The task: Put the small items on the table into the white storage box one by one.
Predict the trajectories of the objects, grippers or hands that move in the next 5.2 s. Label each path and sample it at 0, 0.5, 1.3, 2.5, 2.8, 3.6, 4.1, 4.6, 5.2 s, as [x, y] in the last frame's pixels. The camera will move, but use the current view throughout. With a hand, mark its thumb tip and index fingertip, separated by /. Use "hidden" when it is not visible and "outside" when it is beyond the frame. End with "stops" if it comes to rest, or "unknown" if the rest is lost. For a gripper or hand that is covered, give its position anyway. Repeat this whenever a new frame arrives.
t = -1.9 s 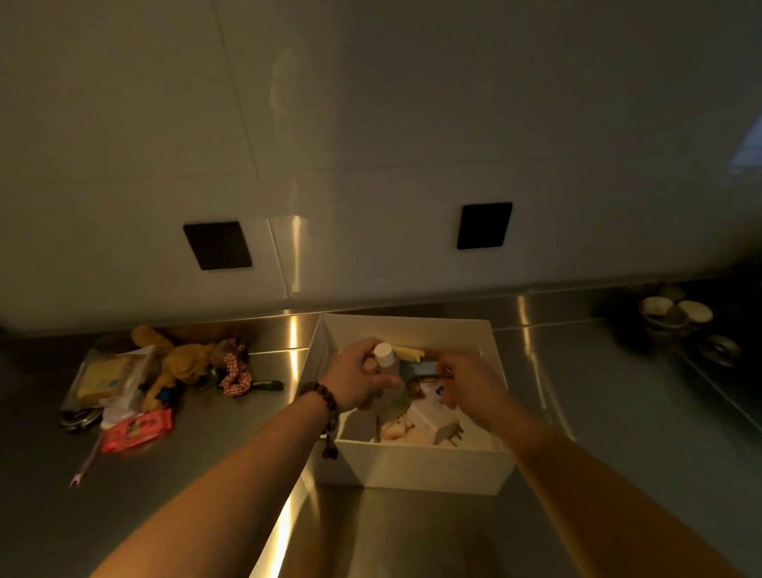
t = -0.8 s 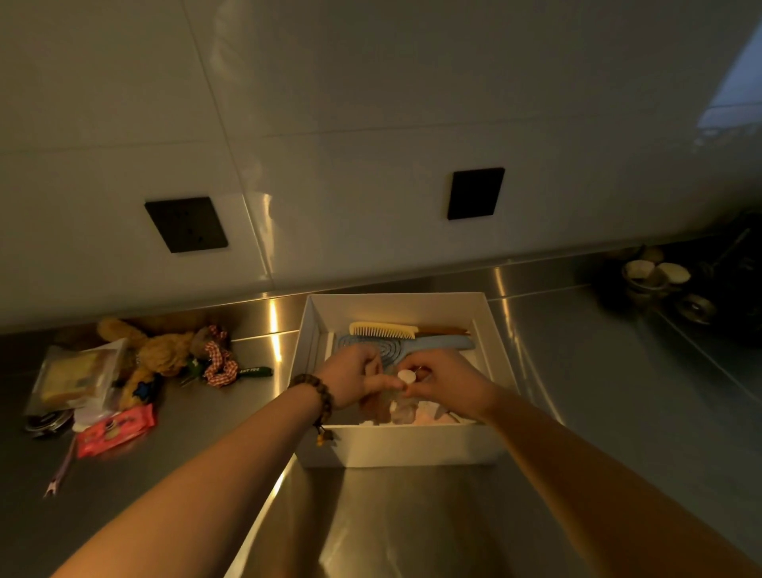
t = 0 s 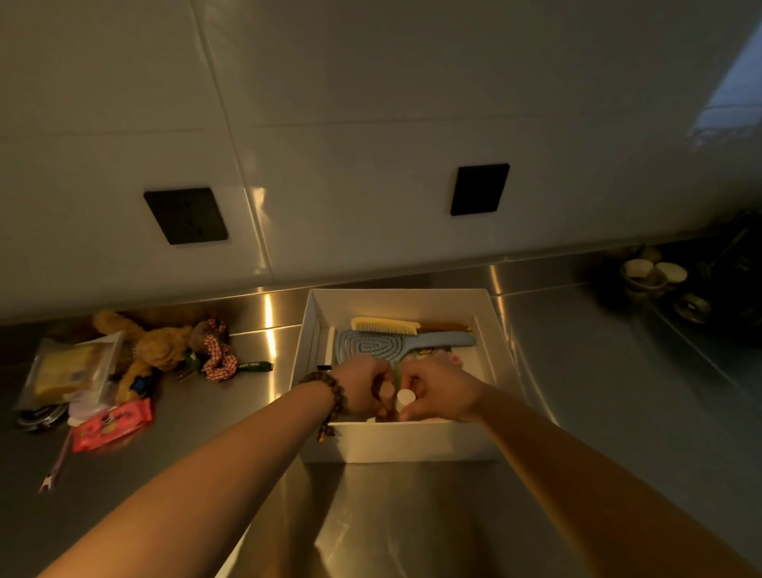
pink wipes packet: [112, 424] [112, 424] [112, 424] [100, 414] [113, 359] [138, 353] [125, 336] [311, 272] [443, 349]
brown teddy bear: [152, 348] [152, 348] [152, 348] [152, 348] [152, 348] [145, 357] [131, 343] [282, 272] [423, 381]
clear pouch with yellow pad: [70, 371] [70, 371] [70, 371] [70, 371] [74, 368] [102, 374] [72, 362] [199, 296] [380, 344]
thin pink stick: [56, 464] [56, 464] [56, 464] outside hidden hidden hidden hidden hidden
left hand: [385, 408]/[389, 383] [384, 390]/[386, 368] [103, 484]/[50, 451] outside [74, 396]/[44, 366] [101, 402]/[95, 343] [65, 384]/[49, 339] [201, 330]/[170, 275] [404, 376]/[382, 320]
right hand: [399, 417]/[401, 395] [405, 411]/[393, 369] [155, 439]/[151, 411] [111, 422]/[109, 395] [124, 364]/[126, 337] [146, 357]/[149, 339] [131, 350]/[131, 322] [302, 291]/[310, 262] [436, 372]/[430, 341]

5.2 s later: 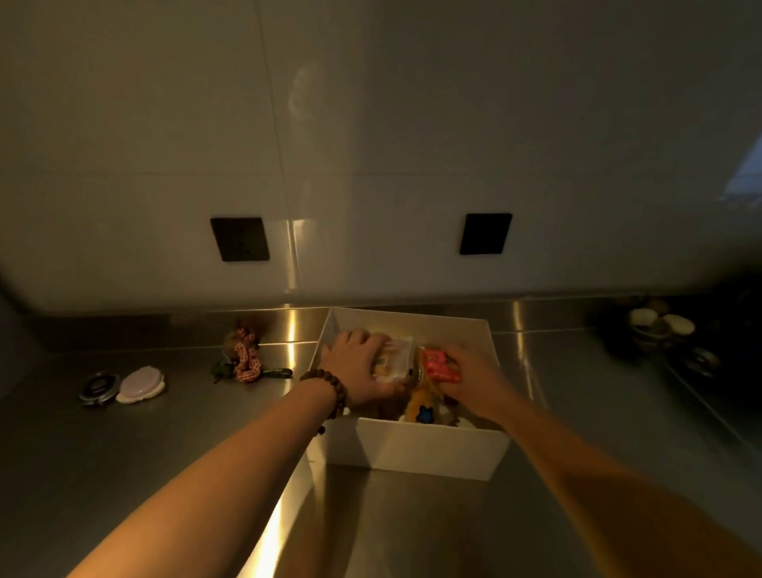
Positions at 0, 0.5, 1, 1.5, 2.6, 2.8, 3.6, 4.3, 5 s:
pink wipes packet: [439, 365] [442, 344] [434, 354] hidden hidden hidden hidden hidden [454, 354]
lilac round case: [141, 385] [141, 385] [141, 385] [141, 385] [141, 385] [137, 381] [136, 383] [127, 390] [186, 323]
round black tin: [100, 389] [100, 389] [100, 389] [100, 389] [100, 389] [115, 378] hidden hidden hidden
keychain with red checkered doll: [244, 359] [244, 359] [244, 359] [244, 359] [237, 349] [242, 347] [228, 362] [219, 367] [256, 279]
left hand: [403, 385]/[389, 336] [403, 399]/[392, 339] [412, 397]/[394, 334] [389, 350]/[365, 313] [134, 393]/[101, 362] [147, 393]/[127, 359] [158, 391]/[142, 367] [141, 401]/[123, 370] [210, 338]/[189, 299]
right hand: [432, 384]/[430, 358] [424, 359]/[437, 341] [425, 360]/[432, 344] [401, 343]/[409, 315] [198, 379]/[214, 335] [200, 383]/[218, 342] [201, 382]/[205, 372] [196, 392]/[198, 382] [240, 286]/[234, 275]

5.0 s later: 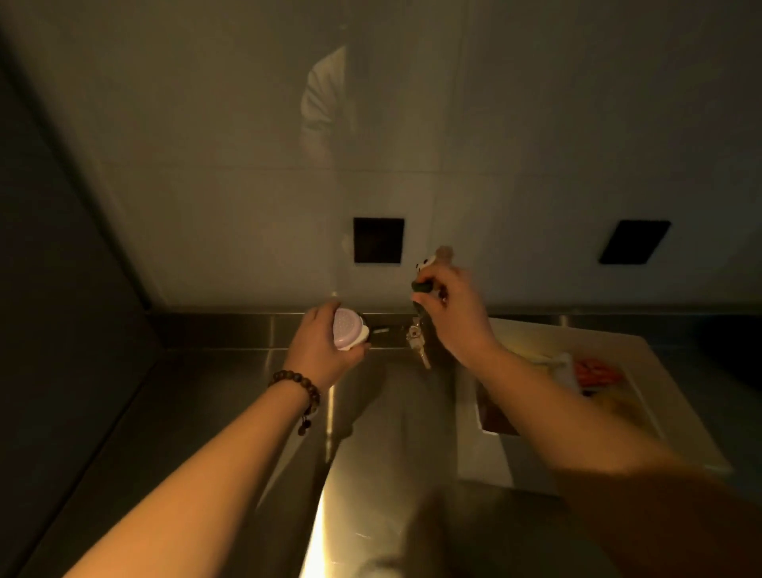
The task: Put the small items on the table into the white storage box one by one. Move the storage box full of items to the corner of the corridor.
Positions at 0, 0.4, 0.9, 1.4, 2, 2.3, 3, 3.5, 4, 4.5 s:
white storage box: [577, 405] [577, 405] [577, 405] [577, 405] [577, 405] [577, 405] [577, 405] [546, 412] [547, 409] [619, 460]
small clear bottle with white cap: [588, 446] [588, 446] [588, 446] [588, 446] [588, 446] [588, 446] [588, 446] [588, 446] [587, 446] [660, 513]
pink wipes packet: [598, 373] [598, 373] [598, 373] [598, 373] [598, 373] [598, 373] [598, 373] [598, 373] [605, 369] [703, 433]
brown teddy bear: [619, 408] [619, 408] [619, 408] [619, 408] [619, 408] [619, 408] [619, 408] [619, 408] [647, 424] [743, 502]
clear pouch with yellow pad: [550, 372] [550, 372] [550, 372] [550, 372] [550, 372] [550, 372] [550, 372] [550, 372] [525, 386] [596, 427]
lilac round case: [348, 329] [458, 323] [468, 354] [476, 347] [555, 360] [548, 409] [532, 417] [521, 424] [520, 424] [585, 465]
round black tin: hidden [470, 317] [479, 349] [491, 345] [606, 355] [639, 379] [596, 378] [607, 376] [606, 377] [686, 422]
keychain with red checkered doll: [429, 286] [540, 314] [534, 352] [500, 356] [506, 350] [509, 348] [509, 348] [509, 348] [505, 350] [584, 380]
left hand: [369, 346]/[341, 303] [481, 341]/[441, 292] [492, 369]/[450, 320] [497, 367]/[466, 310] [573, 389]/[546, 327] [559, 439]/[555, 380] [567, 419]/[550, 359] [530, 367]/[509, 313] [523, 390]/[482, 339] [588, 416]/[558, 363]
right hand: [415, 294]/[413, 282] [530, 325]/[533, 311] [540, 348]/[518, 326] [506, 322]/[493, 307] [606, 346]/[597, 335] [630, 371]/[629, 355] [608, 363]/[594, 358] [641, 373]/[645, 336] [647, 406]/[657, 361] [748, 483]/outside

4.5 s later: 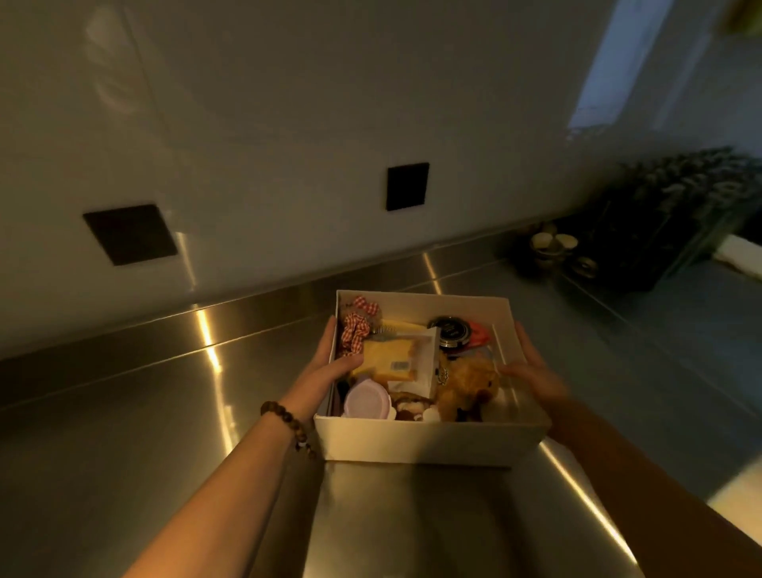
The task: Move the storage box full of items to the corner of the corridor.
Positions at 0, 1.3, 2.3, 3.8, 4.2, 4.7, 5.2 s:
white storage box: [429, 379] outside hidden outside outside outside outside
small clear bottle with white cap: [431, 416] outside outside outside outside outside outside
pink wipes packet: [476, 335] hidden hidden outside outside outside outside
brown teddy bear: [464, 386] outside hidden outside outside outside outside
clear pouch with yellow pad: [394, 360] outside hidden outside outside outside outside
lilac round case: [368, 400] outside outside outside outside outside outside
round black tin: [449, 333] outside hidden outside outside outside outside
keychain with red checkered doll: [358, 324] outside hidden outside outside outside outside
left hand: [364, 356]/[343, 315] outside unknown

